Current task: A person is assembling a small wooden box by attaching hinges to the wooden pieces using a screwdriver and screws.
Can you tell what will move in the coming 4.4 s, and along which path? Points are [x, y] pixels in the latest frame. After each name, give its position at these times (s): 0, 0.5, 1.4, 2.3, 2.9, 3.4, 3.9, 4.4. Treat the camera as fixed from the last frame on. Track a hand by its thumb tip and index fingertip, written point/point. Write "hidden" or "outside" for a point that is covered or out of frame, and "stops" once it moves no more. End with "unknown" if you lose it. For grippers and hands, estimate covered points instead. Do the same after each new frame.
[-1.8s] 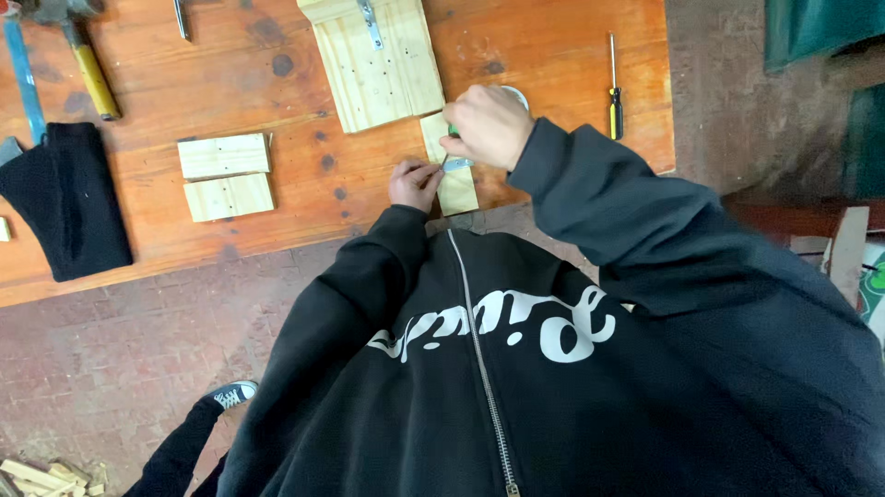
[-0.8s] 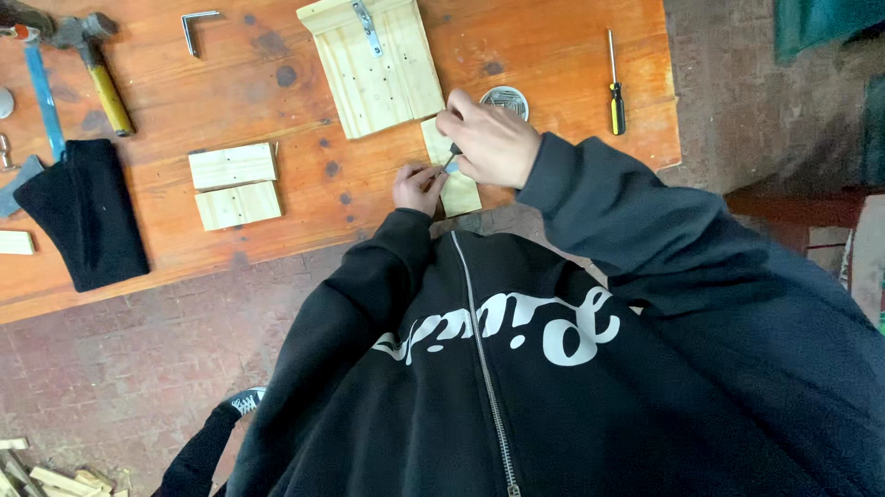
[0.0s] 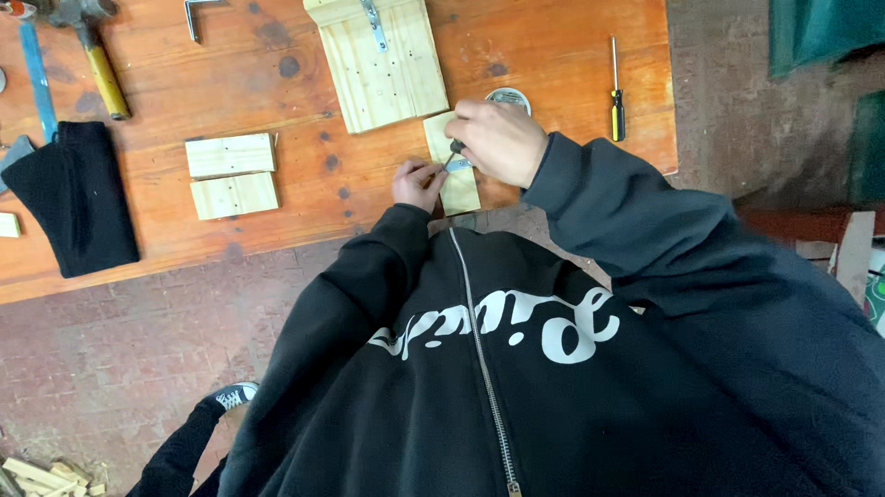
green and black screwdriver: [454, 150] [457, 150] [459, 151] [527, 92] [474, 138] [466, 128] stops
small wooden plank with metal bracket: [452, 166] [453, 164] [454, 165] [441, 164] [407, 160] [398, 130] [428, 113] [399, 109]
left hand: [446, 173]/[440, 164] [445, 172]/[440, 165] [445, 173]/[440, 165] [432, 168]/[431, 167] [399, 168]/[394, 169] [390, 141]/[386, 144] [383, 116]/[385, 116] outside
right hand: [463, 151]/[464, 138] [452, 121]/[481, 127] [453, 165]/[469, 135] [559, 100]/[550, 91] [470, 169]/[483, 157] [433, 185]/[434, 123] [413, 116]/[449, 104] [407, 115]/[406, 111]

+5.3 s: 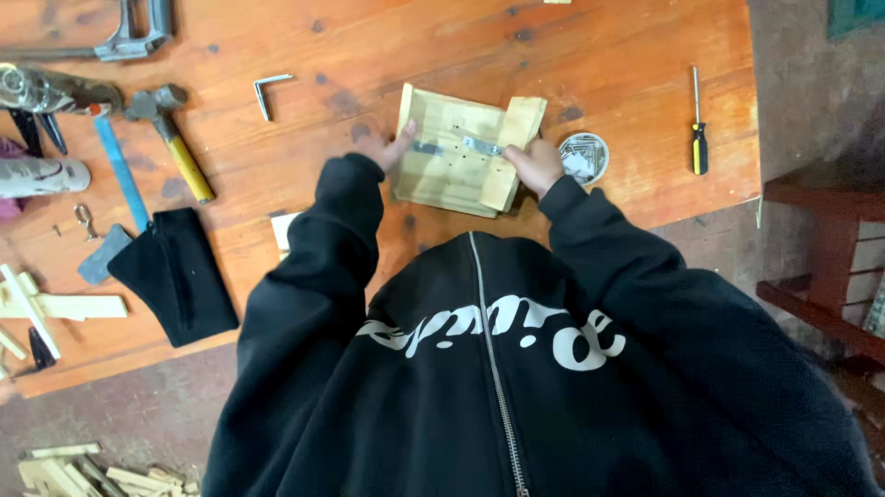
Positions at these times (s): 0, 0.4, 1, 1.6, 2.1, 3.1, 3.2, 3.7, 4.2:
wide wooden panel with attached side and bracket: [451, 152] [463, 173] stops
small metal screw: hidden hidden hidden hidden hidden hidden hidden [530, 175] [505, 136]
left hand: [417, 133]/[395, 145] [420, 164]/[416, 175] [413, 169]/[417, 197] [407, 166]/[397, 159] [520, 220]/[519, 206] [574, 175]/[575, 170] [569, 174]/[570, 170] [525, 177]/[523, 178] [517, 194]/[497, 164]
right hand: [498, 151]/[514, 165] [501, 160]/[519, 153] [508, 167]/[521, 154] [492, 170]/[526, 154] [590, 178]/[594, 173] [569, 160]/[569, 155] [574, 157]/[577, 155] [538, 180]/[533, 179] [507, 134]/[506, 131]

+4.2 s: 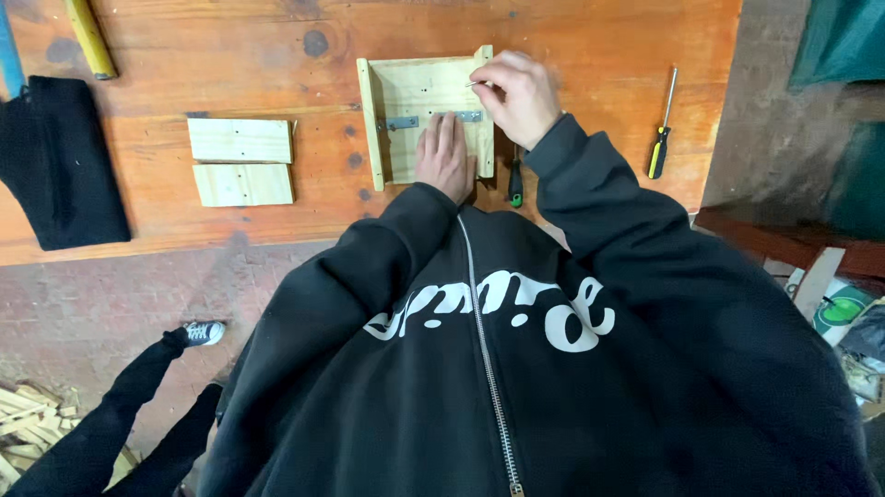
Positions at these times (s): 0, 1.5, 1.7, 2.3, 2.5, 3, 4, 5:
right hand: [474, 83]/[473, 78] [459, 113]/[469, 127] [457, 116]/[465, 128] [465, 111]/[464, 115] stops

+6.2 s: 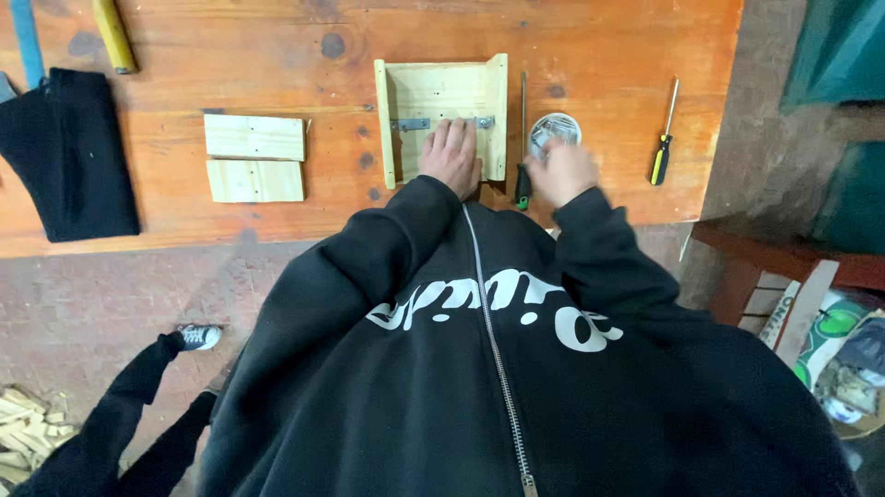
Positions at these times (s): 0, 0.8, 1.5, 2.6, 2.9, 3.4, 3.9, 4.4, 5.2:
green and black screwdriver: [524, 149] [608, 82] [527, 109] [514, 107] [517, 106] [515, 111] [514, 110] [508, 117] [506, 110]
left hand: [479, 159]/[471, 124] [471, 121]/[470, 121] [481, 122]/[472, 117] [474, 121]/[475, 120] stops
right hand: [526, 161]/[543, 158] [626, 124]/[633, 99] [560, 117]/[542, 108] [538, 110]/[530, 96] [541, 107]/[533, 93] [534, 112]/[534, 99] [540, 114]/[529, 96] [532, 123]/[522, 101] [514, 93]/[540, 95]

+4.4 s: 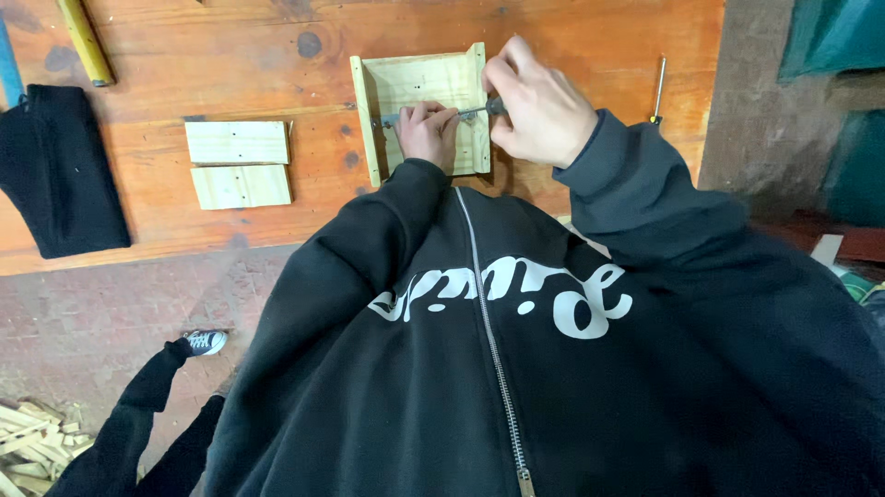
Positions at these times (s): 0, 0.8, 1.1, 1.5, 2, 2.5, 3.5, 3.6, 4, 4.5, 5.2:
green and black screwdriver: [485, 109] [484, 102] [479, 103] [473, 113] [471, 110] [470, 107] [473, 97] [468, 90] [480, 93] [469, 105] [476, 89]
left hand: [456, 114]/[458, 113] [456, 112]/[454, 109] [455, 116]/[455, 111] [445, 117]/[449, 108] [484, 107]/[472, 88] [470, 113]/[473, 102] [480, 108]/[476, 91] [479, 110]/[476, 87] [479, 107]/[472, 96] [482, 113]/[480, 69] [477, 104]/[477, 88]
right hand: [510, 114]/[498, 92] [489, 84]/[516, 84] [491, 99]/[494, 86] [490, 107]/[477, 104] [466, 123]/[457, 74] [482, 124]/[468, 91] [468, 112]/[491, 84] [480, 125]/[471, 105] [457, 85]/[502, 92] [459, 113]/[489, 93] [468, 100]/[499, 86]

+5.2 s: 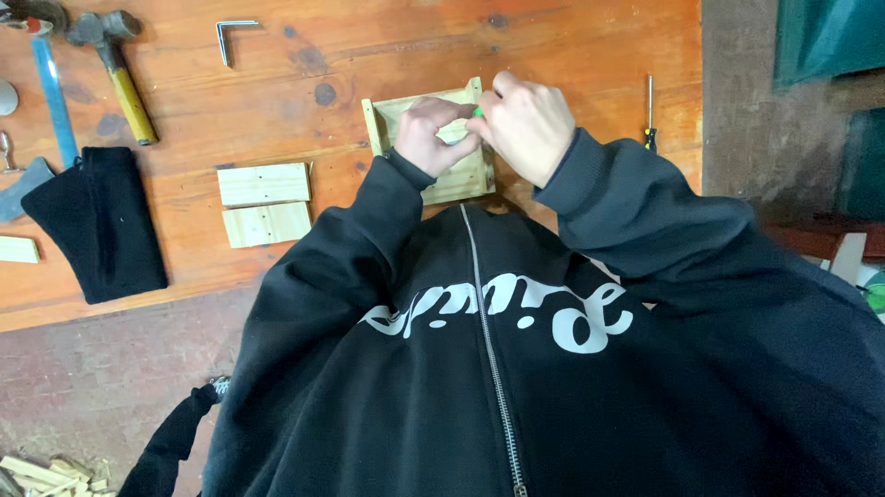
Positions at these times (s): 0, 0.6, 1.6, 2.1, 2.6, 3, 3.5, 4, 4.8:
green and black screwdriver: [476, 115] [475, 137] [541, 131] [503, 149] [506, 154] [506, 154] [506, 154] [506, 154] hidden
small metal screw: hidden hidden hidden hidden hidden hidden [487, 131] [438, 143] hidden
left hand: [478, 129]/[476, 115] [438, 157]/[435, 149] [439, 151]/[431, 146] [431, 151]/[433, 145] [506, 137]/[510, 138] [535, 156]/[536, 153] [451, 148]/[453, 139] [449, 177]/[433, 151] [448, 181]/[432, 154]
right hand: [469, 126]/[496, 111] [477, 143]/[473, 112] [530, 185]/[536, 173] [497, 197]/[506, 182] [537, 154]/[543, 145] [538, 143]/[540, 141] [494, 135]/[494, 134] [448, 132]/[448, 144] [432, 148]/[437, 135]

